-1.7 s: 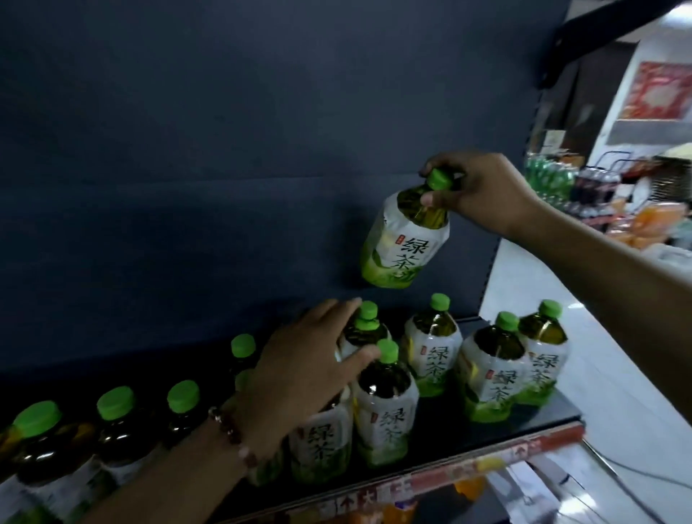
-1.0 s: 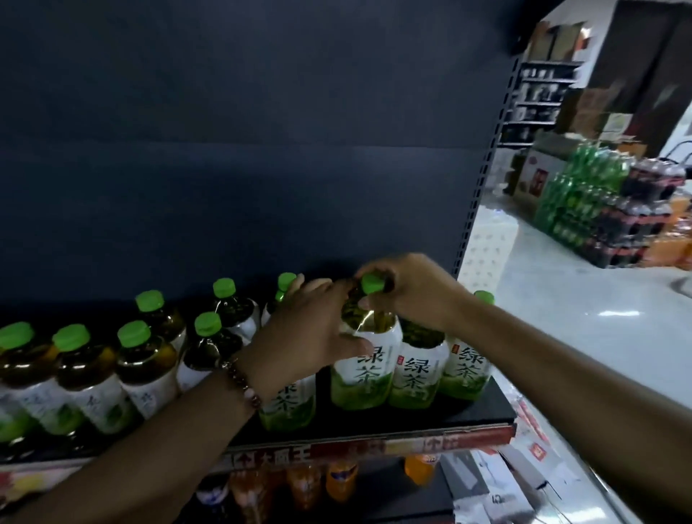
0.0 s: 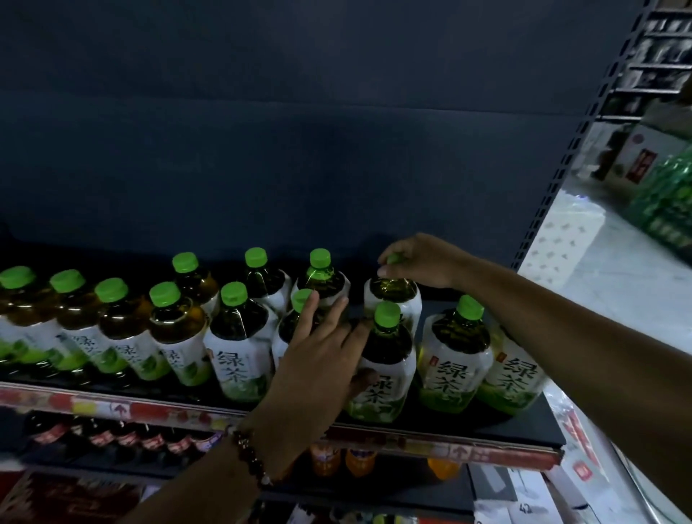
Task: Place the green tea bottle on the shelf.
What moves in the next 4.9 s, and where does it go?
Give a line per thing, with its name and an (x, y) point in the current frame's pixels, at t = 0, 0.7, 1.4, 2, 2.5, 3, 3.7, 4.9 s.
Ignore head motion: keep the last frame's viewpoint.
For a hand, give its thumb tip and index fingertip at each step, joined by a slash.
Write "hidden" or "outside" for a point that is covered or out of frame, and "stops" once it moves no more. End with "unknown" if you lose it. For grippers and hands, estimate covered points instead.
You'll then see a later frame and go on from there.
green tea bottle: (394, 301) (373, 297) stops
green tea bottle: (454, 357) (454, 357) (454, 357) (454, 357) (449, 357) (436, 366) stops
green tea bottle: (517, 370) (517, 370) (517, 370) (517, 370) (517, 370) (517, 370) (524, 357) (436, 302)
left hand: (376, 375)/(363, 322) (304, 370)/(313, 293) (363, 364)/(355, 293) (364, 367)/(380, 320) (387, 374)/(388, 290) (386, 373)/(387, 289) (456, 375)/(454, 309) (390, 380)/(372, 292)
right hand: (378, 272)/(379, 265) (375, 348)/(370, 304) (367, 276)/(367, 241) (369, 278)/(370, 253) (444, 322)/(454, 291) (429, 336)/(437, 290) (524, 322)/(524, 299) (445, 277)/(441, 263)

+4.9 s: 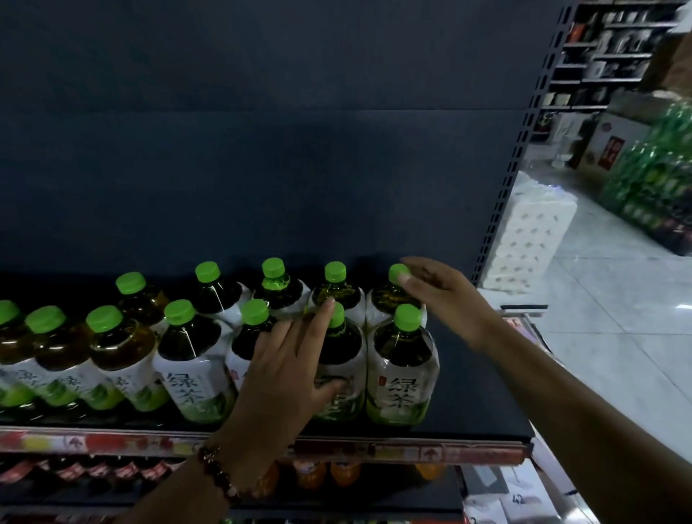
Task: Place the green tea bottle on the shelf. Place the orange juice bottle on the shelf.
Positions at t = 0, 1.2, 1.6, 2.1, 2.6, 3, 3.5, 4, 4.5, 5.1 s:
green tea bottle: (395, 305) (373, 307) hidden hidden hidden hidden hidden hidden hidden hidden
orange soda bottle: (429, 471) (429, 471) (429, 471) (429, 471) (431, 461) (432, 459) (431, 457) (426, 461) (419, 472) (419, 472)
orange soda bottle: (345, 474) (345, 474) (345, 474) (345, 474) (363, 450) (377, 450) (390, 449) (391, 454) stops
orange soda bottle: (309, 475) (309, 475) (309, 475) (309, 475) (309, 475) (309, 475) (309, 475) (309, 475) (309, 475) (308, 447)
left hand: (348, 389)/(325, 300) outside/(290, 486) outside/(306, 471) (357, 505)/(334, 468) (372, 475)/(353, 461) (386, 479)/(365, 454) (398, 486)/(384, 455) (399, 488)/(382, 464) (379, 510)/(365, 477) (278, 492)/(241, 482)
right hand: (399, 278)/(396, 264) outside/(351, 456) outside/(360, 504) (417, 482)/(449, 463) (411, 471)/(437, 455) (410, 471)/(438, 453) (410, 472)/(438, 452) (404, 479)/(434, 456) (409, 500)/(440, 467) (293, 480)/(309, 459)

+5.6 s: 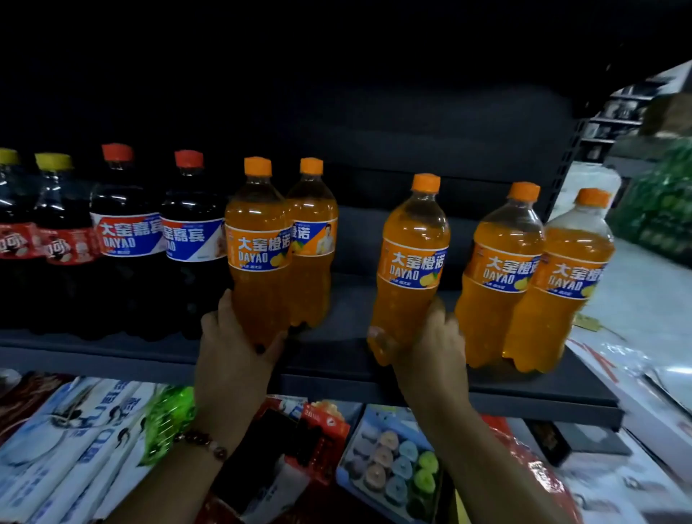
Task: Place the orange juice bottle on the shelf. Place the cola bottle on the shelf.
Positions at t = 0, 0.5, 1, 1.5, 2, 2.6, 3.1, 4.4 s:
orange soda bottle: (410, 270) (413, 272) (435, 274) stops
orange soda bottle: (310, 244) (310, 244) (310, 244) (313, 244) (331, 254) (377, 266) (377, 268) (371, 254)
orange soda bottle: (259, 255) (269, 255) (270, 254) (268, 250) (271, 252) (303, 254) (318, 254) hidden
red-capped Dayao cola bottle: (196, 246) (196, 246) (196, 246) (196, 246) (196, 246) (196, 246) (196, 246) (217, 251)
left hand: (287, 331)/(230, 288) (301, 328)/(239, 287) (297, 325)/(232, 280) (292, 308)/(223, 265) (297, 311)/(229, 265) (329, 322)/(277, 277) (344, 318)/(297, 281) (145, 267)/(126, 166)
right hand: (371, 326)/(426, 292) (401, 192)/(417, 178) (389, 183)/(414, 144) (283, 183)/(300, 193) (314, 186)/(340, 197) (370, 192)/(381, 178) (372, 192)/(385, 151) (166, 317)/(223, 298)

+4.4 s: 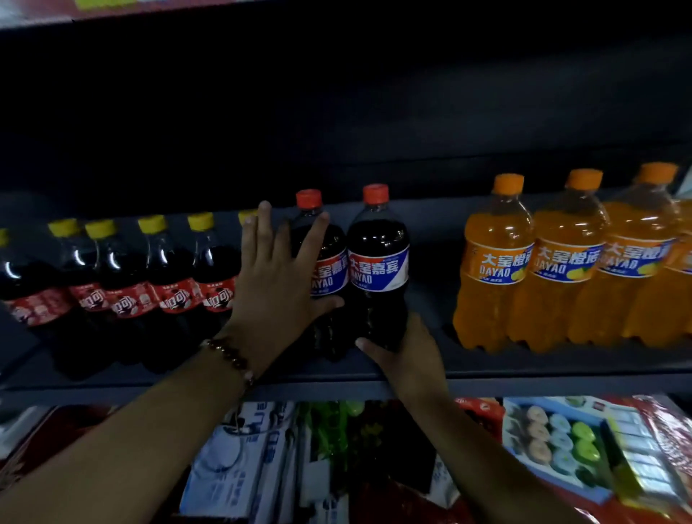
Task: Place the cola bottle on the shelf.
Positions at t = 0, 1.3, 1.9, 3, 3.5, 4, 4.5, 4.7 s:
red-capped Dayao cola bottle: (378, 270) (434, 269) stops
red-capped Dayao cola bottle: (321, 273) (321, 273) (321, 273) (378, 269) (370, 268) stops
yellow-capped cola bottle: (254, 276) (254, 276) (254, 276) (254, 276) (254, 276) (267, 288) (285, 296) (290, 293)
left hand: (341, 302)/(313, 211) (338, 305)/(314, 215) (326, 310)/(291, 246) (281, 329)/(238, 278) (248, 414)/(233, 355) (250, 352)/(240, 316) (302, 342)/(280, 302) (305, 340)/(289, 305)
right hand: (357, 341)/(390, 313) (420, 228)/(424, 176) (288, 219)/(305, 194) (348, 208)/(383, 197) (261, 371)/(294, 328) (264, 349)/(279, 328) (298, 365)/(307, 330) (353, 339)/(369, 319)

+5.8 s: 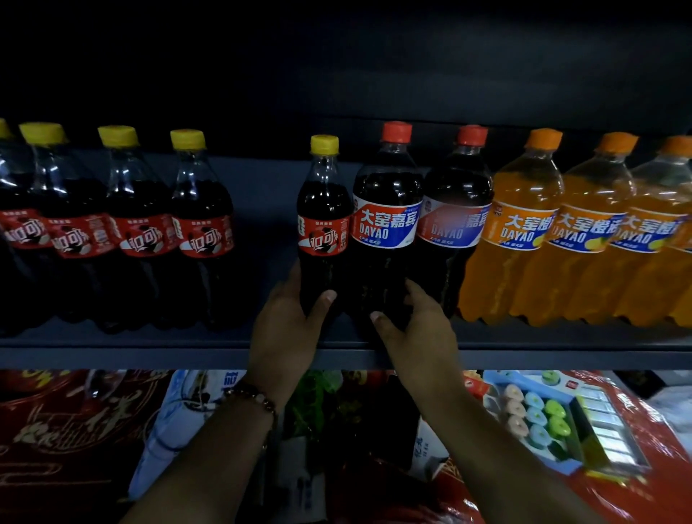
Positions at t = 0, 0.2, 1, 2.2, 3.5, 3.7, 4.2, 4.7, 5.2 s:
yellow-capped cola bottle: (323, 234) (322, 235) (308, 231) stops
yellow-capped cola bottle: (203, 236) (203, 236) (203, 236) (210, 237) (237, 228) stops
yellow-capped cola bottle: (145, 234) (145, 234) (145, 234) (145, 234) (157, 237) (205, 235) (215, 234) (195, 230) (195, 230)
left hand: (330, 289)/(311, 256) (329, 289)/(315, 260) (159, 365)/(140, 292) (175, 312)/(114, 266) (177, 301)/(135, 261) (209, 301)/(172, 256) (221, 298)/(183, 252) (123, 343)/(119, 292) (96, 379)/(71, 311)
right hand: (375, 310)/(402, 270) (375, 312)/(402, 272) (210, 336)/(251, 276) (186, 173)/(198, 126) (112, 168)/(129, 158) (167, 174)/(189, 156) (178, 166)/(184, 119) (141, 313)/(115, 235) (60, 281)/(107, 257)

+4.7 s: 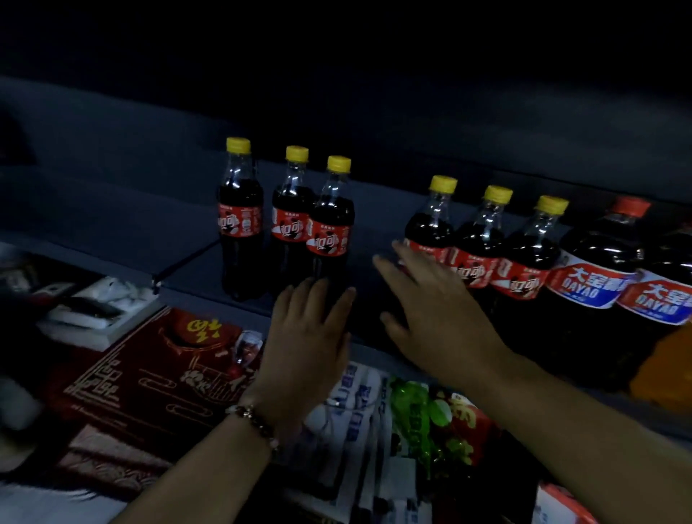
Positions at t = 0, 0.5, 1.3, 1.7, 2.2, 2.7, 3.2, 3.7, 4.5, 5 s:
yellow-capped cola bottle: (328, 238) (327, 238) (347, 247) (361, 248) (378, 250) stops
yellow-capped cola bottle: (290, 225) (290, 225) (290, 225) (290, 225) (290, 225) (290, 225) (291, 229) (328, 241) (332, 237) (332, 237)
yellow-capped cola bottle: (240, 220) (240, 220) (240, 220) (240, 220) (240, 220) (240, 220) (245, 223) (263, 229) (294, 226) (294, 226)
left hand: (343, 332)/(342, 290) (302, 353)/(295, 295) (350, 310)/(325, 274) (361, 308)/(333, 262) (374, 312)/(345, 265) (269, 285)/(257, 243) (253, 258)/(231, 227) (268, 265)/(252, 239) (311, 291)/(273, 225) (323, 296)/(307, 221)
right hand: (380, 313)/(376, 249) (303, 272)/(327, 259) (336, 191)/(377, 138) (356, 195)/(366, 179) (377, 197)/(390, 193) (359, 206)/(361, 155) (279, 166)/(287, 151) (315, 184)/(338, 181) (375, 247)/(365, 192) (480, 252)/(490, 182)

